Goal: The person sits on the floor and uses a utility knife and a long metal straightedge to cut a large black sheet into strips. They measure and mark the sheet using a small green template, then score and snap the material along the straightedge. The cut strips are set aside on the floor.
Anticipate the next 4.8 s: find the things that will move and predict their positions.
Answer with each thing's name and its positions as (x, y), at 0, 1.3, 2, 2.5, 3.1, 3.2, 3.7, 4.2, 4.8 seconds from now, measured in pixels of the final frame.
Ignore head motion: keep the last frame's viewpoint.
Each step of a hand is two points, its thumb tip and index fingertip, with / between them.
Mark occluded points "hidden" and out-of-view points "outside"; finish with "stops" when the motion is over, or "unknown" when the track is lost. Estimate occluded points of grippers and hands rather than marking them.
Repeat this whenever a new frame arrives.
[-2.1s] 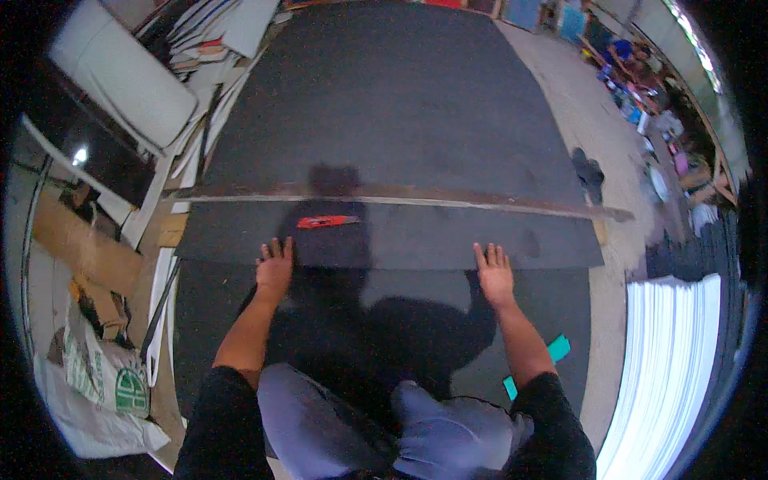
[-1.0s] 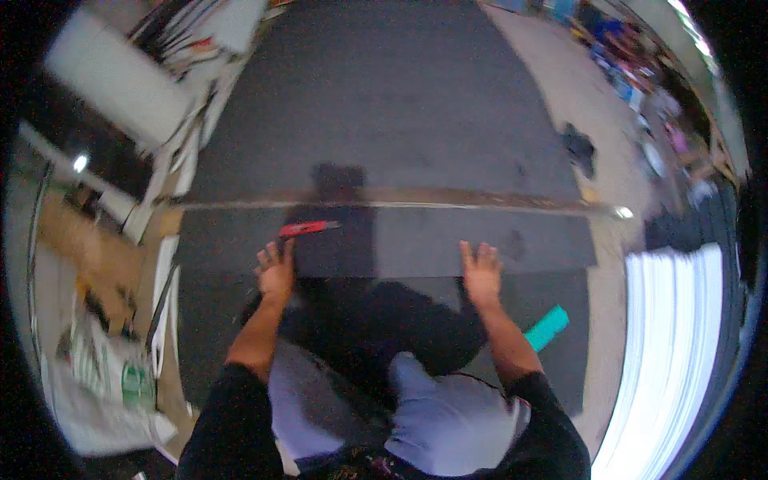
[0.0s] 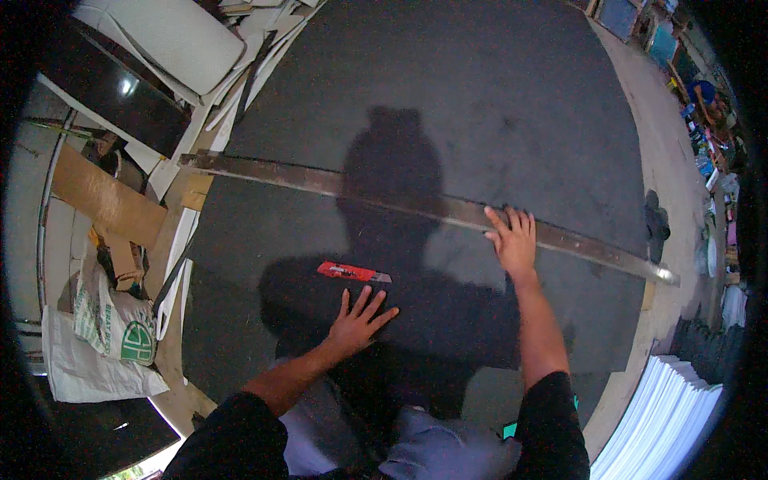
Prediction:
green template: (511, 430) (511, 430) (511, 430) (511, 430) (541, 403) (535, 393) (326, 344) (182, 235) (195, 229)
long metal straightedge: (426, 205) (459, 116) stops
left hand: (376, 336)/(396, 309) (348, 299)/(363, 275) (344, 296)/(357, 271) (362, 326)/(376, 295) (482, 367)/(487, 336) (494, 355)/(491, 321) (289, 272)/(298, 271) (193, 263)/(204, 257) (195, 263)/(195, 267)
right hand: (490, 235)/(490, 209) (509, 337)/(511, 313) (506, 340)/(508, 315) (496, 354)/(525, 340) (516, 381)/(541, 379) (506, 376)/(531, 369) (388, 317)/(374, 278) (218, 208)/(204, 163) (217, 221)/(210, 190)

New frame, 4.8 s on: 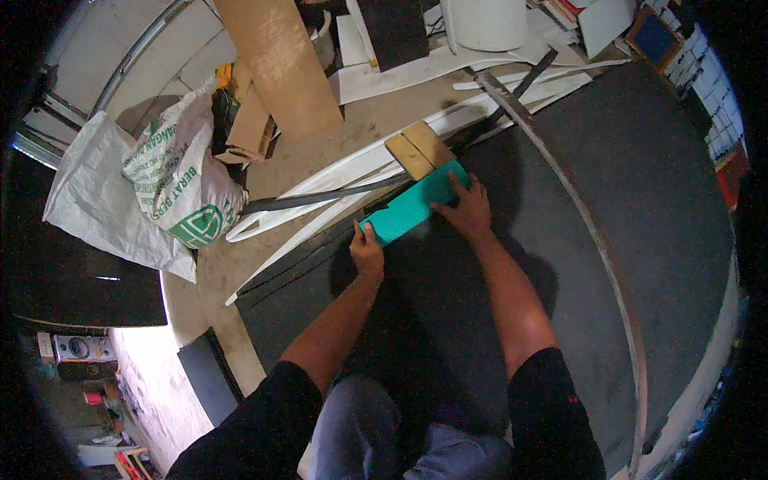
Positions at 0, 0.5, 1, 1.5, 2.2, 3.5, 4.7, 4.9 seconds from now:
green template: (415, 204) (409, 204) (409, 202) (409, 202) (409, 202) (409, 202) (396, 214) (413, 209)
left hand: (368, 223)/(355, 218) (353, 227)/(361, 222) (392, 267)/(380, 258) (459, 396)/(484, 373) (474, 369)/(502, 358) (402, 287)/(397, 276) (329, 232)/(339, 232) (386, 204)/(372, 187)
right hand: (434, 208)/(451, 172) (429, 208)/(446, 172) (446, 290)/(462, 257) (506, 432)/(530, 419) (522, 447)/(544, 434) (508, 344)/(525, 311) (428, 208)/(439, 186) (430, 211)/(442, 188)

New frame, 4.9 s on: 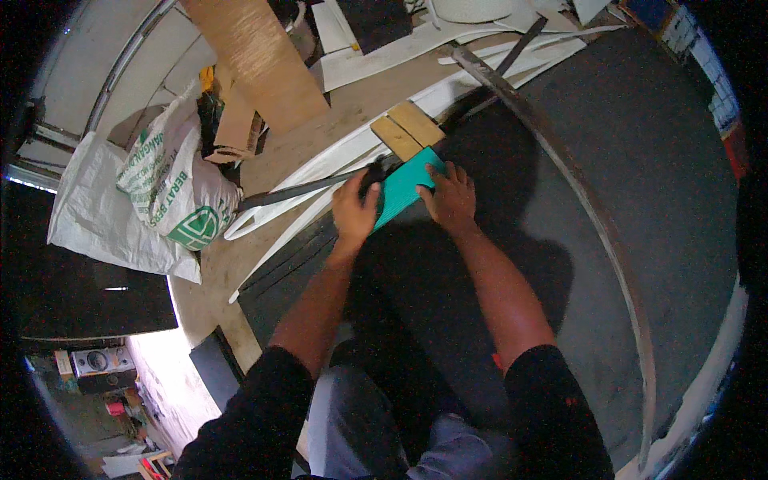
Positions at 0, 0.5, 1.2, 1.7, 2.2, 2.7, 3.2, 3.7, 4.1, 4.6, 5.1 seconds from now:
red utility knife: (497, 361) (497, 361) (516, 320) (478, 181) (442, 154) (437, 155) (438, 160) (505, 252) (561, 282) hidden hidden
green template: (400, 190) (385, 185) (394, 186) (396, 191) (396, 190) (395, 190) (392, 191) (394, 256) (458, 317) (639, 478) hidden
left hand: (371, 187)/(356, 171) (403, 183)/(393, 161) (403, 182)/(395, 160) (399, 187)/(392, 158) (406, 191)/(400, 161) (406, 190)/(401, 161) (407, 189)/(397, 164) (419, 264)/(388, 225) (459, 329)/(459, 266) (568, 443)/(549, 393) unknown
right hand: (419, 190)/(429, 165) (468, 276)/(474, 242) (517, 325)/(508, 306) (473, 204)/(477, 188) (452, 168)/(438, 149) (445, 171)/(433, 151) (446, 177)/(442, 159) (497, 261)/(508, 252) (525, 302)/(535, 287) (628, 477)/(630, 471) unknown

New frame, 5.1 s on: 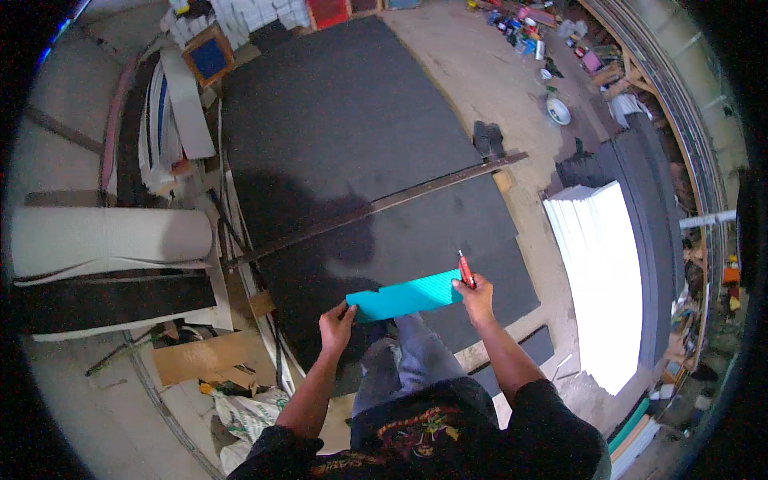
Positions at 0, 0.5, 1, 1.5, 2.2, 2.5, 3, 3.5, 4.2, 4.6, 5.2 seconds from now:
red utility knife: (466, 270) (521, 278) (531, 254) (536, 233) (526, 233) (512, 241) (509, 248) (510, 247) (511, 247) (511, 248) (488, 203)
green template: (404, 296) (469, 282) (489, 231) (501, 186) (517, 191) (506, 205) (501, 218) stops
left hand: (354, 310)/(345, 303) (409, 269)/(405, 262) (440, 214)/(435, 208) (463, 162)/(461, 155) (491, 170)/(495, 168) (488, 187)/(490, 186) (489, 202)/(490, 201) (490, 202)/(492, 201) (482, 202)/(494, 205) (489, 206)/(494, 208) (489, 208)/(490, 210)
right hand: (454, 284)/(461, 285) (506, 286)/(510, 291) (519, 260)/(521, 268) (524, 231)/(523, 240) (521, 229)/(520, 237) (507, 235)/(506, 242) (505, 244)/(506, 251) (507, 243)/(508, 250) (509, 243)/(509, 250) (508, 244)/(508, 250) (482, 205)/(490, 207)

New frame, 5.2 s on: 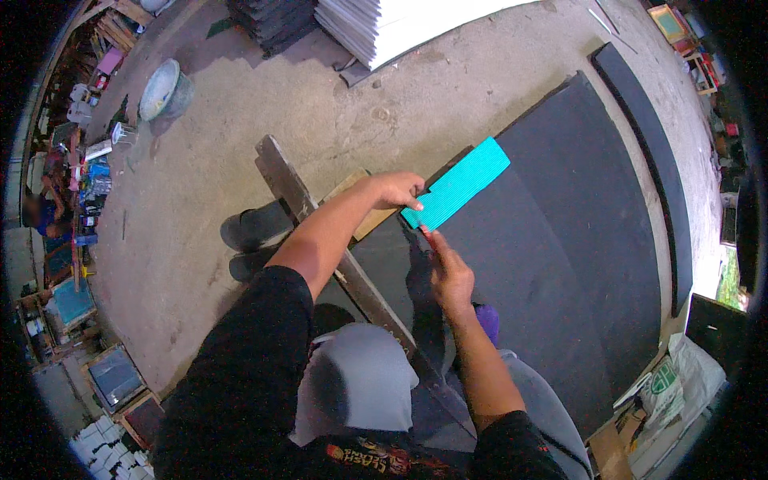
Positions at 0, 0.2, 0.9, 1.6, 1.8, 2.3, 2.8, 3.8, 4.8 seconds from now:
red utility knife: (427, 235) (412, 230) (409, 225) (461, 209) (487, 207) (510, 218) (461, 286) (458, 281) (478, 400)
green template: (458, 184) (459, 186) (460, 184) (461, 185) (476, 187) (559, 175) stops
long metal straightedge: (378, 310) (378, 310) (378, 310) (378, 310) (378, 310) (383, 317) (382, 333) (407, 369) (475, 419)
left hand: (420, 210)/(419, 199) (422, 210)/(421, 200) (422, 209)/(423, 197) (423, 212)/(429, 190) (431, 213)/(435, 191) (355, 234)/(347, 233) (374, 265)/(349, 236) (366, 256)/(349, 222) (379, 334)/(401, 319)
right hand: (437, 251)/(439, 230) (424, 258)/(416, 231) (425, 254)/(412, 221) (450, 217)/(453, 222) (468, 211)/(471, 217) (501, 224)/(503, 226) (454, 300)/(462, 301) (451, 295)/(461, 293) (466, 413)/(481, 403)

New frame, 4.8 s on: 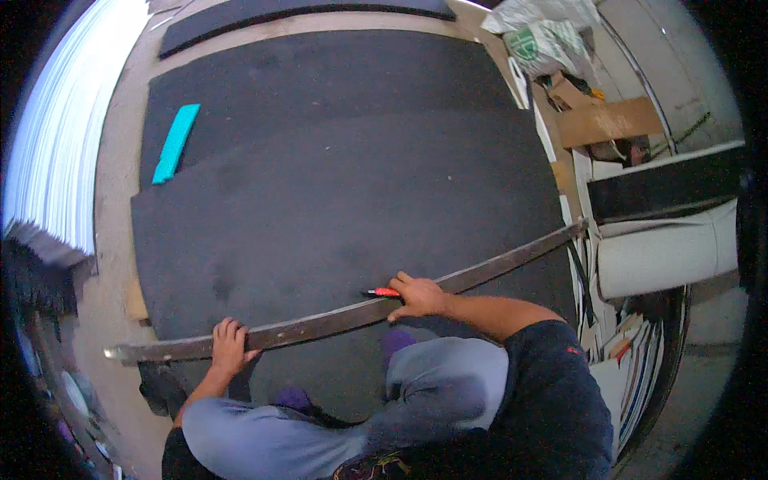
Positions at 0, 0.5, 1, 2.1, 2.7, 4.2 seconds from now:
red utility knife: (384, 292) (419, 283) (416, 226) (445, 220) (467, 226) (477, 223)
long metal straightedge: (354, 316) (398, 288) (388, 230) (378, 230) (284, 278) (289, 276)
left hand: (257, 354)/(244, 331) (243, 344)/(234, 319) (236, 300)/(227, 268) (241, 303)/(230, 268) (257, 303)/(242, 270) (264, 300)/(252, 268)
right hand: (393, 312)/(394, 289) (431, 294)/(429, 268) (429, 241)/(426, 212) (451, 237)/(450, 211) (468, 241)/(465, 214) (481, 238)/(477, 212)

